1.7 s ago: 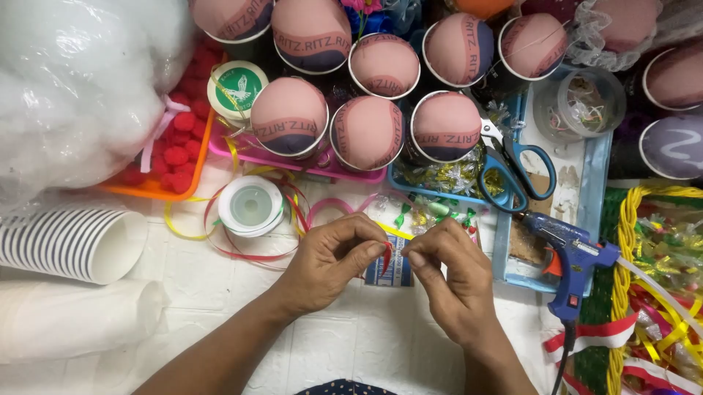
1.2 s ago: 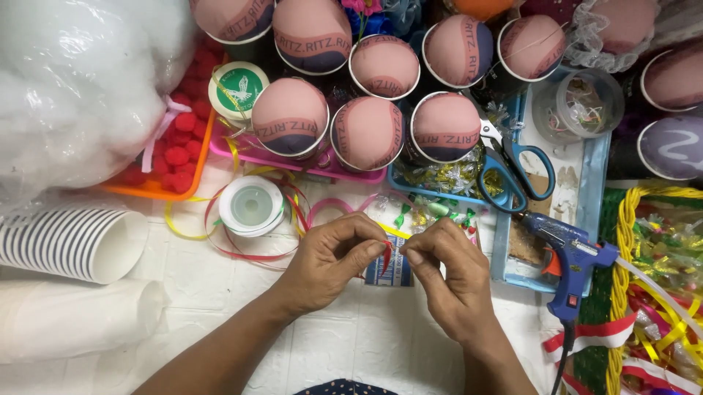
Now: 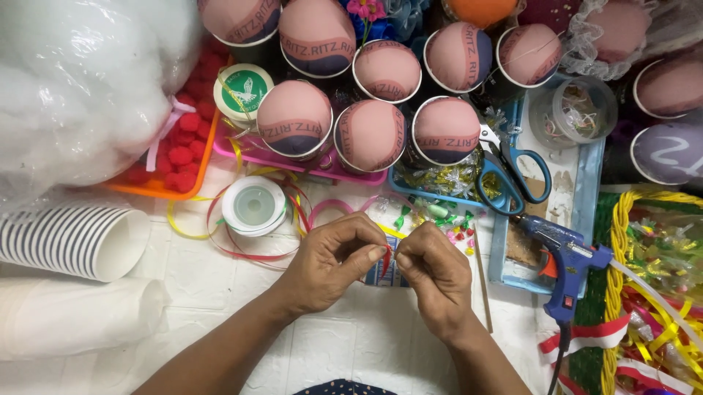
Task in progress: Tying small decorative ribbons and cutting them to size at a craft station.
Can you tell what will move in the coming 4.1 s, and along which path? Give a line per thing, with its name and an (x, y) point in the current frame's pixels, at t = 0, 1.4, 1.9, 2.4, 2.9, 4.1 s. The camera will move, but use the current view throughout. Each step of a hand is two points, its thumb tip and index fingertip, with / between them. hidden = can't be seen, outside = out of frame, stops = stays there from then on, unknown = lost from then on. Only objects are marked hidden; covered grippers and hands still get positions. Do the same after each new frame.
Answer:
small red ribbon piece: (386, 258) (387, 255) (388, 274) (380, 262) (378, 268) (378, 285)
sewing needle with thread: hidden hidden (403, 257) outside hidden (403, 299)
left hand: (381, 250)/(384, 256) (382, 248)/(384, 253) (389, 259)/(385, 266) (377, 250)/(375, 257) (381, 249)/(382, 252) (379, 272)/(386, 276)
right hand: (403, 254)/(399, 265) (412, 242)/(400, 241) (421, 259)/(410, 271) outside outside (429, 303)/(415, 301)

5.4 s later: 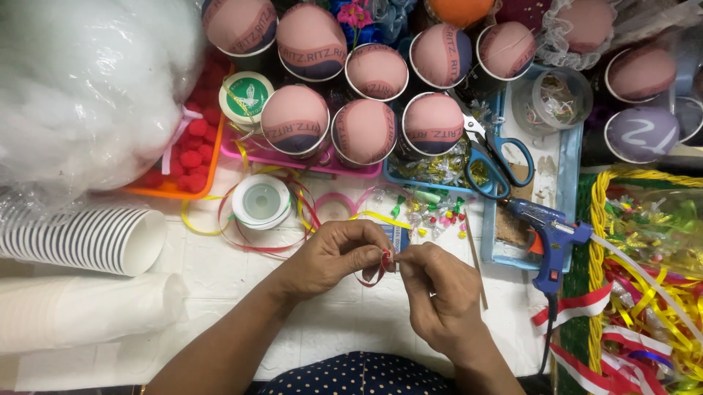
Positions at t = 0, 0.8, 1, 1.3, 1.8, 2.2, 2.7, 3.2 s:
sewing needle with thread: (394, 260) (395, 257) (395, 257) hidden hidden hidden hidden (401, 238)
left hand: (382, 251)/(388, 261) (383, 249)/(389, 254) (382, 248)/(390, 252) (382, 247)/(390, 250) (382, 243)/(384, 250) (384, 238)/(383, 247) (384, 244)/(383, 252) (376, 239)/(382, 244)
right hand: (404, 263)/(399, 260) (407, 261)/(398, 256) (407, 259)/(399, 257) (407, 257)/(399, 258) (405, 251)/(399, 252) (400, 244)/(396, 246) (401, 248)/(399, 252) (414, 239)/(401, 253)

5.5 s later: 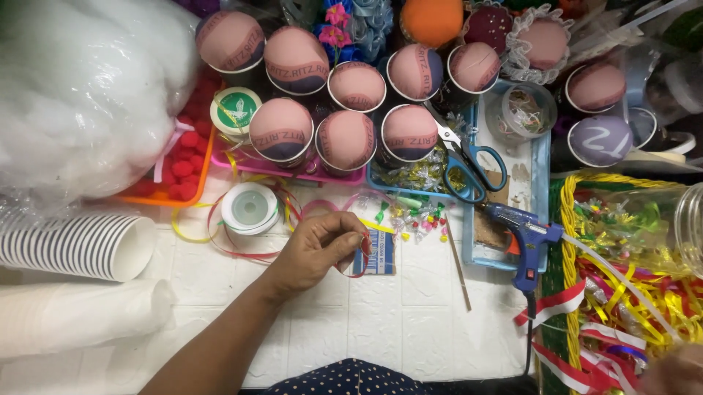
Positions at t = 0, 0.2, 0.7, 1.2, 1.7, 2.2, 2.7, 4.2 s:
small red ribbon piece: (365, 248) (365, 258) (359, 261) (361, 256) (359, 257) (360, 256) (359, 255) (363, 262)
left hand: (358, 238)/(366, 243) (361, 246)/(367, 250) (357, 246)/(364, 256) (359, 245)/(365, 256) (358, 244)/(363, 255) (360, 242)/(363, 253) (360, 243)/(364, 252) (360, 250)/(364, 261)
right hand: (696, 345)/(694, 338) (482, 289)/(472, 281) (384, 253)/(381, 251) (380, 251)/(378, 251) stops

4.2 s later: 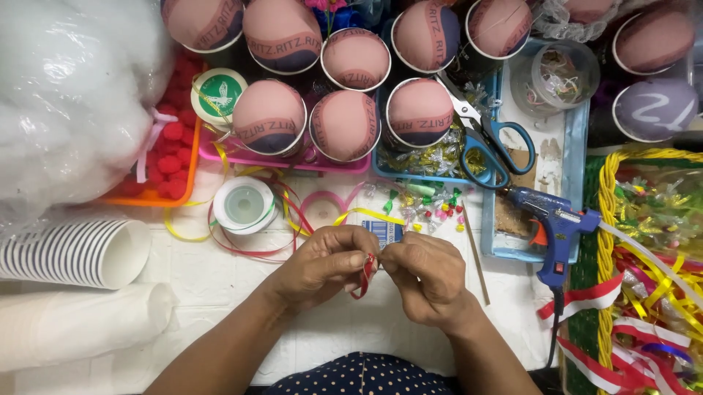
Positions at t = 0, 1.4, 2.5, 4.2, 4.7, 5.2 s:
small red ribbon piece: (368, 270) (374, 257) (380, 255) (376, 245) (358, 243) (382, 277)
sewing needle with thread: (378, 258) hidden hidden (581, 344) hidden hidden
left hand: (364, 258)/(370, 268) (364, 248)/(378, 242) (372, 244)/(376, 243) (364, 225)/(368, 226) (359, 223)/(364, 220) (376, 258)/(379, 262)
right hand: (390, 255)/(382, 259) (407, 239)/(394, 255) (397, 237)/(383, 223) (682, 385)/(662, 379) unknown

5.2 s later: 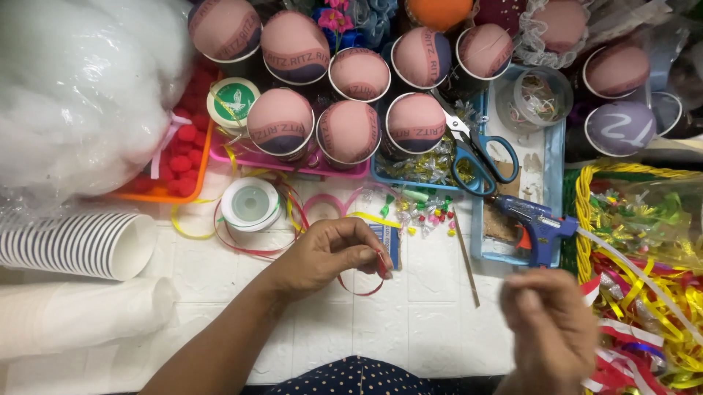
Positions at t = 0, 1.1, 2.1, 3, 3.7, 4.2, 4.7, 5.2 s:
small red ribbon piece: (381, 269) (374, 269) (382, 260) (379, 267) (377, 247) (384, 265) (383, 261) (379, 253)
sewing needle with thread: hidden (382, 259) hidden hidden hidden (591, 293) (390, 259) (394, 247)
left hand: (376, 251)/(379, 255) (371, 251)/(377, 256) (373, 245)/(380, 245) (379, 246)/(381, 246) (366, 235)/(371, 234) (378, 253)/(385, 256) (374, 257)/(381, 257) (373, 246)/(384, 244)
right hand: (531, 299)/(524, 287) (390, 262)/(386, 259) (394, 254)/(391, 246) (390, 249)/(393, 249) unknown

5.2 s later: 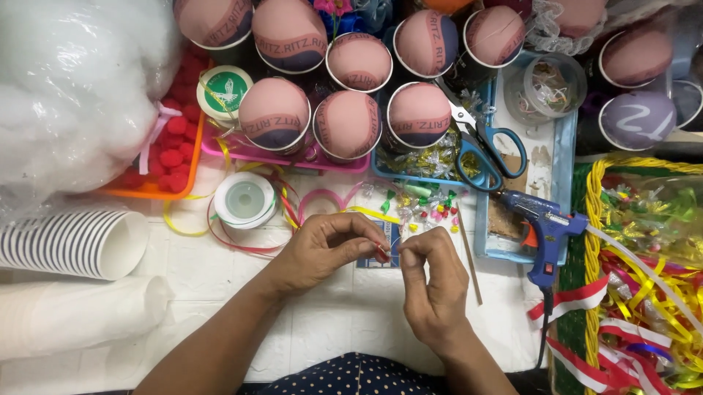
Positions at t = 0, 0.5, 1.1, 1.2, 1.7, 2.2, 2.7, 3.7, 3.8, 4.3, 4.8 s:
small red ribbon piece: (381, 253) (371, 257) (383, 253) (382, 255) (373, 263) (372, 263) (376, 266) (367, 268) stops
sewing needle with thread: (397, 248) hidden hidden hidden hidden hidden hidden (384, 261) (385, 266) (385, 262) (383, 260)
left hand: (375, 246)/(386, 244) (372, 242)/(378, 240) (377, 242)/(384, 238) (381, 244)/(386, 237) (385, 243)/(387, 244) (381, 243)/(383, 241) (383, 238)/(388, 242) (368, 257)/(370, 262) stops
right hand: (408, 252)/(402, 253) (392, 257)/(385, 238) (399, 245)/(397, 243) (398, 247)/(397, 243) (397, 244)/(389, 245) (392, 241)/(384, 248) (397, 243)/(389, 247) (403, 273)/(393, 261) (401, 273)/(390, 270) (400, 266)/(394, 258) (398, 264)/(392, 257)

